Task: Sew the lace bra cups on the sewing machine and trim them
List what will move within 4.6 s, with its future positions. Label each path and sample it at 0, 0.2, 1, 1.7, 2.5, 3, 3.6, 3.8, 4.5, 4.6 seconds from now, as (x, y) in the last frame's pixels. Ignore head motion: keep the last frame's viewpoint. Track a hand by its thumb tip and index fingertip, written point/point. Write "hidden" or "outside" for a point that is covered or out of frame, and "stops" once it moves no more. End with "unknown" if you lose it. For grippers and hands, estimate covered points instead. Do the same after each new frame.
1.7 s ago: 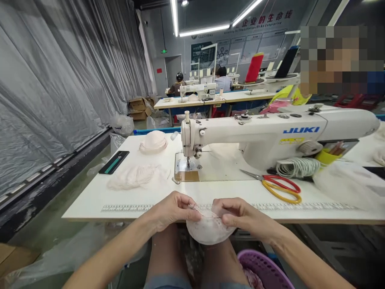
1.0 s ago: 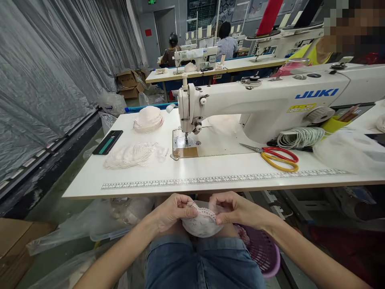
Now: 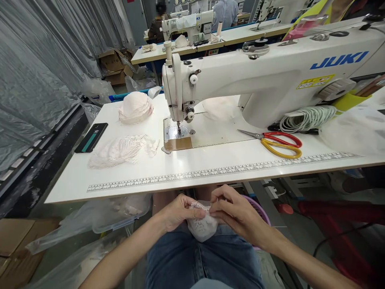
pale pink lace bra cup: (202, 222) (204, 219) (214, 221) (218, 228) (218, 232) (214, 228) (209, 229) (210, 235) (209, 231) (209, 229)
left hand: (207, 215)/(208, 213) (208, 211)/(207, 212) (214, 216)/(212, 215) (216, 229)/(220, 230) (212, 228)/(219, 233) (218, 227)/(213, 229) (211, 224)/(203, 227) (208, 225)/(199, 232) (213, 233)/(209, 230) (214, 230)/(209, 229)
right hand: (217, 210)/(213, 214) (236, 206)/(239, 214) (229, 205)/(222, 209) (228, 225)/(239, 241) (228, 236)/(231, 244) (240, 219)/(240, 222) (219, 233)/(223, 237) (219, 232)/(222, 239) (215, 226)/(219, 234) (217, 226)/(221, 234)

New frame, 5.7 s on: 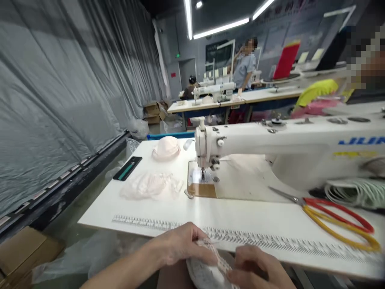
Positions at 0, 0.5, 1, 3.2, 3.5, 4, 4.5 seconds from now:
pale pink lace bra cup: (211, 269) (191, 199) (194, 186) (184, 173) (168, 140) (194, 265) outside
left hand: (220, 263)/(215, 258) (197, 178)/(199, 179) unknown
right hand: (234, 278)/(237, 279) (206, 188)/(203, 195) (208, 184)/(203, 186) (209, 183)/(205, 184) (211, 184)/(207, 187) (203, 230)/(201, 233) outside

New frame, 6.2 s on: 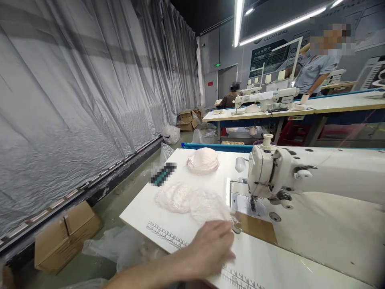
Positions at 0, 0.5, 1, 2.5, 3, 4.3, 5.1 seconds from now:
pale pink lace bra cup: (210, 208) (240, 238) outside outside outside outside outside
left hand: (239, 257)/(241, 239) (232, 208)/(227, 201) outside outside outside outside outside

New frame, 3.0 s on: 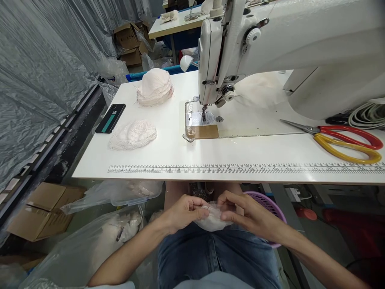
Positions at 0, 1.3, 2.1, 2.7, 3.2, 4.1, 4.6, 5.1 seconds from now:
pale pink lace bra cup: (212, 218) (206, 223) (207, 224) (206, 226) (210, 225) (214, 228) (217, 225) (216, 221)
left hand: (215, 212)/(215, 215) (205, 220)/(202, 226) (204, 234)/(205, 225) (202, 227)/(201, 224) (204, 229)/(202, 225) (213, 232)/(214, 225) (214, 228)/(213, 219) (217, 231)/(213, 213)
right hand: (218, 211)/(219, 210) (215, 226)/(219, 229) (208, 227)/(215, 229) (216, 229)/(217, 229) (220, 224)/(221, 231) (226, 237)/(223, 235) (222, 227)/(224, 230) (220, 225)/(229, 230)

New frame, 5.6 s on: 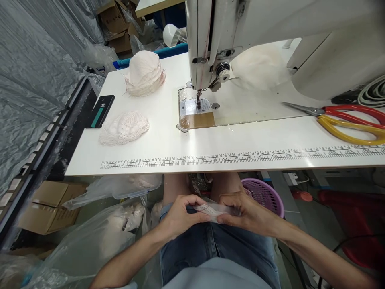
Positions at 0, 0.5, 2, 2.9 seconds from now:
pale pink lace bra cup: (215, 212) (219, 215) (208, 218) (208, 218)
left hand: (212, 218)/(209, 212) (215, 213)/(212, 215) (211, 230)/(210, 222) (197, 229)/(193, 228)
right hand: (217, 217)/(229, 219) (219, 221)/(229, 221) (217, 225)/(220, 228) (227, 226)/(224, 227)

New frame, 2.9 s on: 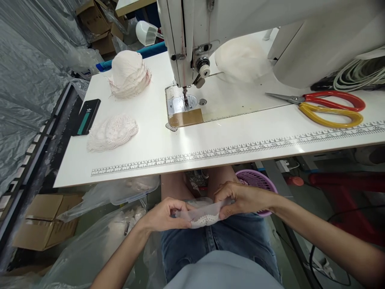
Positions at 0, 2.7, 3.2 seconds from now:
pale pink lace bra cup: (203, 214) (220, 205) (221, 202)
left hand: (192, 227)/(189, 226) (216, 209)/(209, 203) (216, 206)/(210, 198)
right hand: (221, 220)/(219, 221) (228, 217)/(229, 209) (225, 207)/(235, 208)

